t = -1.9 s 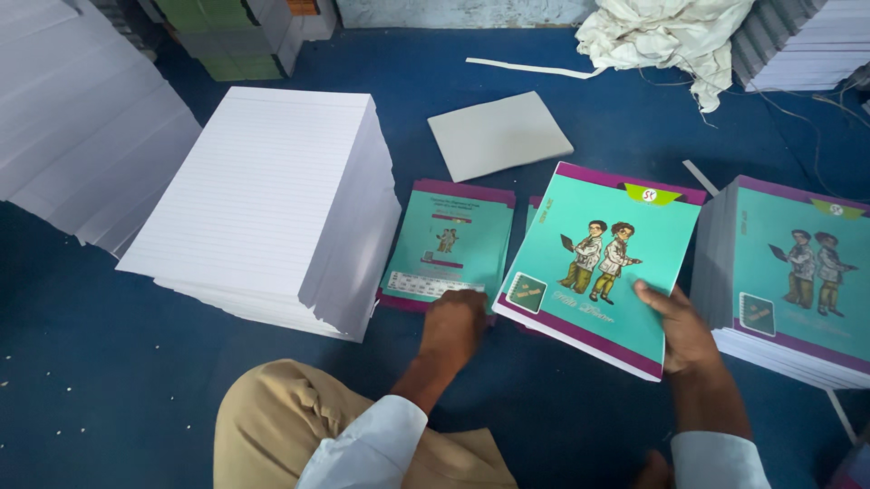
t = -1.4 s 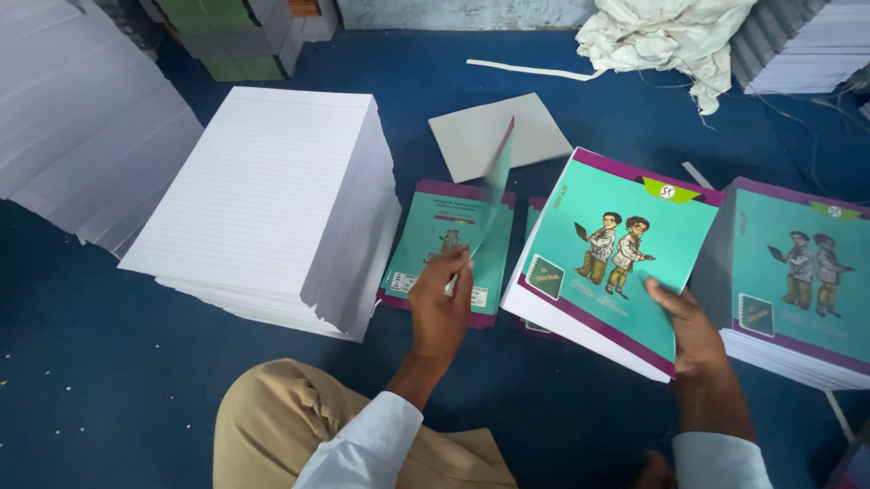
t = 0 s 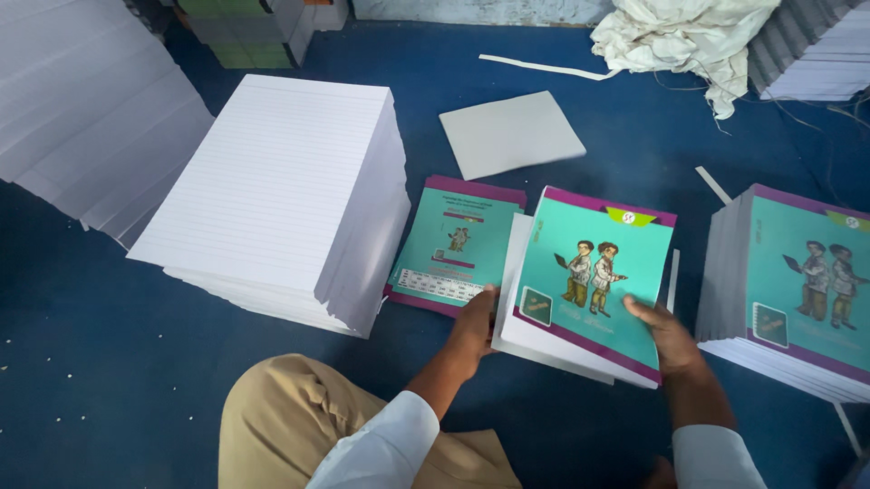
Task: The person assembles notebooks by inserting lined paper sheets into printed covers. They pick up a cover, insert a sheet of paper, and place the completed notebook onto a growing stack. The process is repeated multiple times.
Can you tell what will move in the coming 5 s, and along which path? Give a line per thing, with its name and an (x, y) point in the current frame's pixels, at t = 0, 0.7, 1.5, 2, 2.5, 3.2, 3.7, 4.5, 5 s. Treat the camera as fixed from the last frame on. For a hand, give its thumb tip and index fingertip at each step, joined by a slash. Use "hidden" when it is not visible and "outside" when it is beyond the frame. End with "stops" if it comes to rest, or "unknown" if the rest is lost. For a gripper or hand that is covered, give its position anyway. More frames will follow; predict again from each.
lined paper bundle with teal front cover: (591, 283) (592, 293) (587, 304) (586, 307) (582, 307) (577, 310) (581, 297) (575, 303) (573, 306)
teal printed back cover: (557, 342) (579, 373) hidden hidden hidden hidden hidden hidden hidden
left hand: (488, 288)/(507, 297) (498, 281)/(517, 300) (518, 297)/(523, 300) (522, 312)/(526, 302) (521, 312)/(532, 301) (526, 320)/(529, 301) (526, 314)/(527, 292) (536, 306)/(523, 294) (535, 313)/(532, 299)
right hand: (627, 300)/(618, 299) (629, 302)/(620, 303) (621, 311)/(629, 311) (622, 312)/(623, 313) (619, 313)/(625, 311) (610, 319)/(629, 323) (616, 318)/(628, 334) (608, 326)/(619, 324) (613, 324)/(645, 329)

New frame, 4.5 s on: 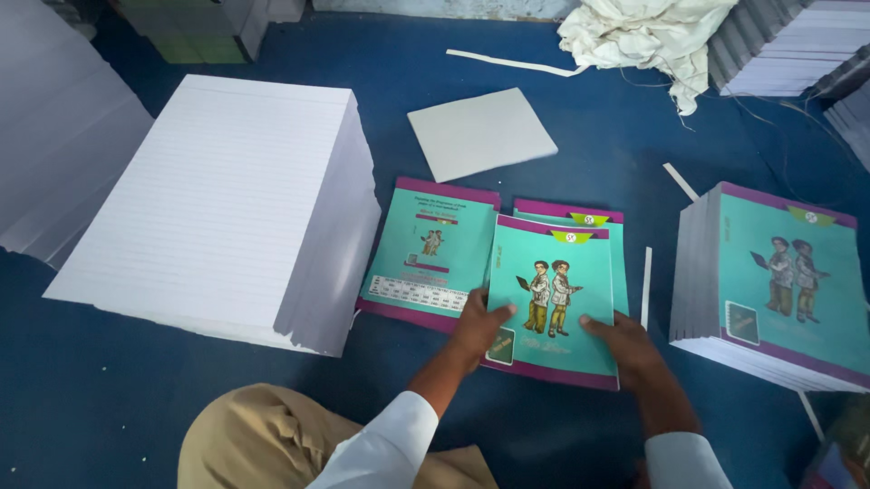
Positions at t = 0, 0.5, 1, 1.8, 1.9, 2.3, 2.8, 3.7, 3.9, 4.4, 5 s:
lined paper bundle with teal front cover: (551, 300) (549, 304) (551, 315) (546, 329) (546, 329) (551, 330) (558, 327) (546, 309) (545, 306) stops
clear plastic cover sheet: hidden hidden hidden (487, 145) (487, 146) (496, 147) (509, 149) (557, 241) (554, 272) (543, 288) (547, 297)
left hand: (513, 305)/(499, 293) (512, 313)/(508, 298) (512, 322)/(510, 308) (519, 343)/(518, 321) (519, 344)/(519, 324) (521, 344)/(521, 325) (521, 341)/(519, 319) (510, 318)/(510, 302) (507, 314)/(506, 303) stops
right hand: (583, 322)/(593, 318) (588, 320)/(619, 323) (535, 222)/(544, 196) (507, 186)/(489, 159) (504, 189)/(485, 161) (509, 194)/(496, 185) (516, 174)/(512, 170) (588, 258)/(590, 251) (593, 283)/(596, 280) (602, 301)/(598, 296) (604, 296)/(600, 292)

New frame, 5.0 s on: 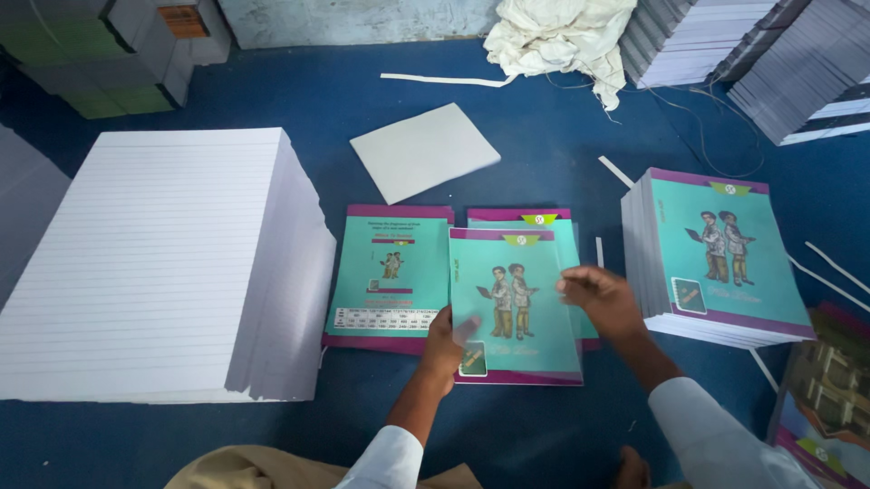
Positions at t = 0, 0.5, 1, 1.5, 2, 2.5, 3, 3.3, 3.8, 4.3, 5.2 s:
lined paper bundle with teal front cover: (511, 304) (512, 304) (512, 307) (511, 306) (511, 306) (510, 305) (506, 305) (510, 307) (514, 243) (537, 238) (540, 245)
clear plastic cover sheet: (514, 299) (529, 318) (512, 304) (511, 305) (511, 306) (510, 305) (506, 305) (510, 307) (515, 243) (537, 237) (540, 245)
left hand: (479, 316)/(477, 306) (476, 317)/(476, 310) (473, 318)/(475, 312) (465, 313)/(468, 309) (464, 314)/(469, 308) (474, 314)/(473, 310) (468, 319)/(467, 315) (472, 322)/(466, 309) (473, 279)/(463, 259) (481, 265)/(468, 245) (499, 250)/(457, 217)
right hand: (566, 289)/(563, 285) (563, 303)/(556, 286) (554, 297)/(555, 278) (545, 306)/(544, 278) (542, 311)/(564, 284) (547, 299)/(568, 292) (546, 296)/(546, 307) (545, 303)/(548, 304) (555, 260)/(559, 247) (566, 261)/(578, 234) (578, 251)/(581, 235)

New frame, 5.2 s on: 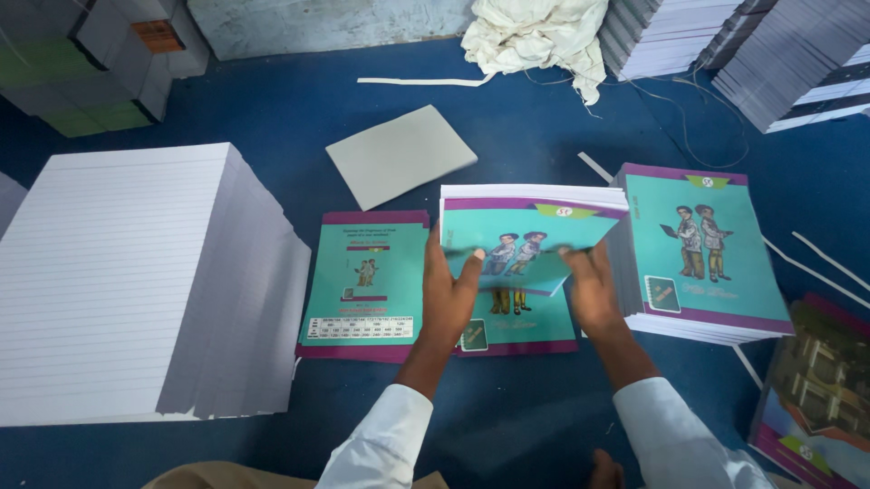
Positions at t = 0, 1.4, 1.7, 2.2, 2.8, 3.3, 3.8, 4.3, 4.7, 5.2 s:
left hand: (479, 252)/(437, 219) (475, 248)/(446, 227) (473, 246)/(451, 227) (473, 248)/(438, 217) (471, 249)/(450, 230) (472, 252)/(442, 222) (473, 246)/(446, 227) stops
right hand: (562, 249)/(566, 233) (557, 248)/(575, 216) (558, 244)/(578, 215) (551, 248)/(574, 218) (551, 244)/(566, 219) (544, 244)/(565, 219) (548, 240)/(567, 218) (544, 244)/(559, 220) (584, 227)/(639, 173) (583, 223)/(601, 174)

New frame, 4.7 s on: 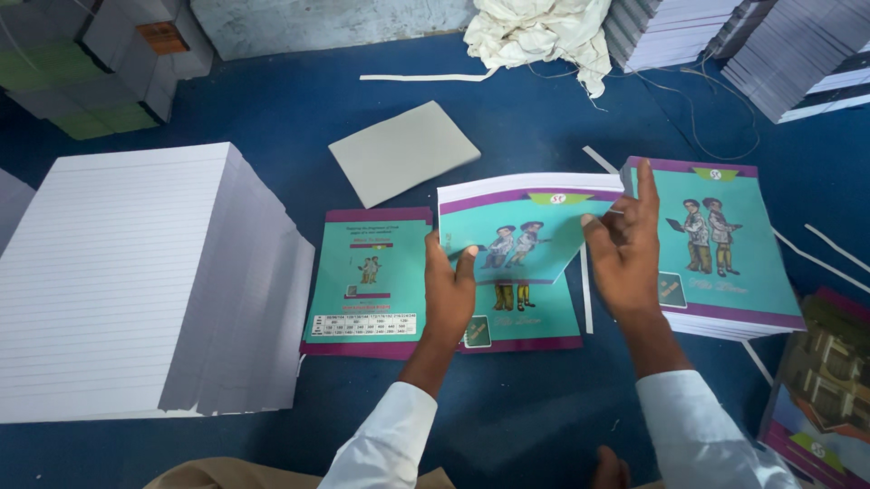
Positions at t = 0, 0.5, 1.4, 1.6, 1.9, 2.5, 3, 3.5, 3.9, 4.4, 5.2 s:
lined paper bundle with teal front cover: (519, 235) (518, 235) (518, 233) (518, 233) (518, 233) (519, 234) (521, 234) (517, 260) (505, 279) (493, 289) (482, 290)
clear plastic cover sheet: (519, 235) (518, 235) (518, 233) (518, 233) (518, 233) (519, 234) (521, 234) (517, 260) (505, 279) (493, 289) (482, 290)
left hand: (473, 245)/(449, 228) (475, 248)/(449, 225) (473, 244)/(452, 225) (473, 245)/(451, 224) (473, 244)/(449, 223) (473, 244)/(451, 225) (475, 243)/(450, 226) (477, 255)/(465, 238) (465, 282)/(459, 270) (458, 298)/(450, 285) (453, 297)/(443, 288)
right hand: (589, 222)/(645, 166) (588, 218)/(606, 168) (585, 220)/(624, 187) (587, 222)/(627, 192) (587, 221)/(625, 192) (586, 217)/(631, 178) (566, 228)/(580, 202) (561, 215)/(565, 200) (519, 221)/(520, 209) (493, 232)/(500, 207) (554, 283)/(568, 319)

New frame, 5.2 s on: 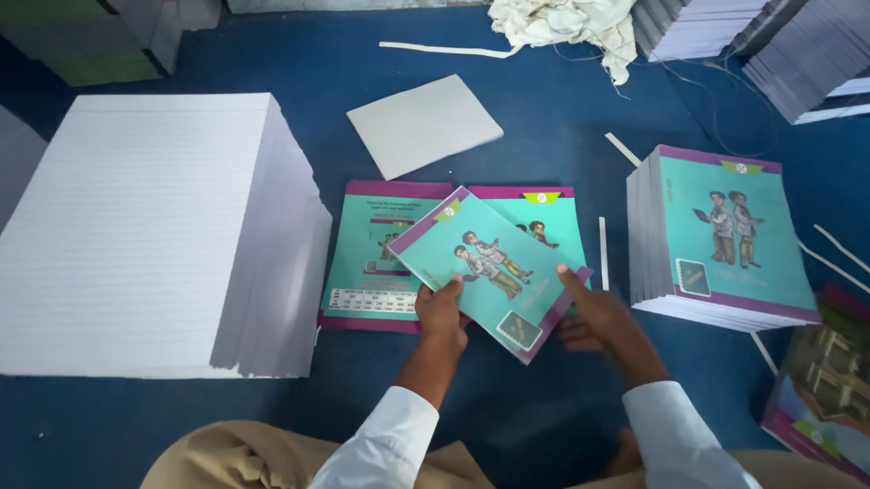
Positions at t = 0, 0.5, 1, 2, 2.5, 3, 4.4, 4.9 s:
lined paper bundle with teal front cover: (489, 272) (490, 264) (492, 256) (532, 246) (539, 250) stops
clear plastic cover sheet: (489, 272) (490, 264) (492, 256) (532, 246) (539, 252) stops
left hand: (460, 278)/(449, 268) (458, 274)/(446, 268) (432, 251)/(435, 245) (452, 251)/(455, 229) (455, 254)/(452, 234) (460, 247)/(441, 209) (469, 244)/(448, 223) (472, 248)/(450, 220)
right hand: (564, 269)/(571, 306) (543, 279)/(537, 285) (549, 278)/(548, 269) (592, 272)/(596, 255) (593, 276)/(597, 259) (620, 274)/(621, 255) (608, 270)/(612, 253) (610, 270)/(617, 247)

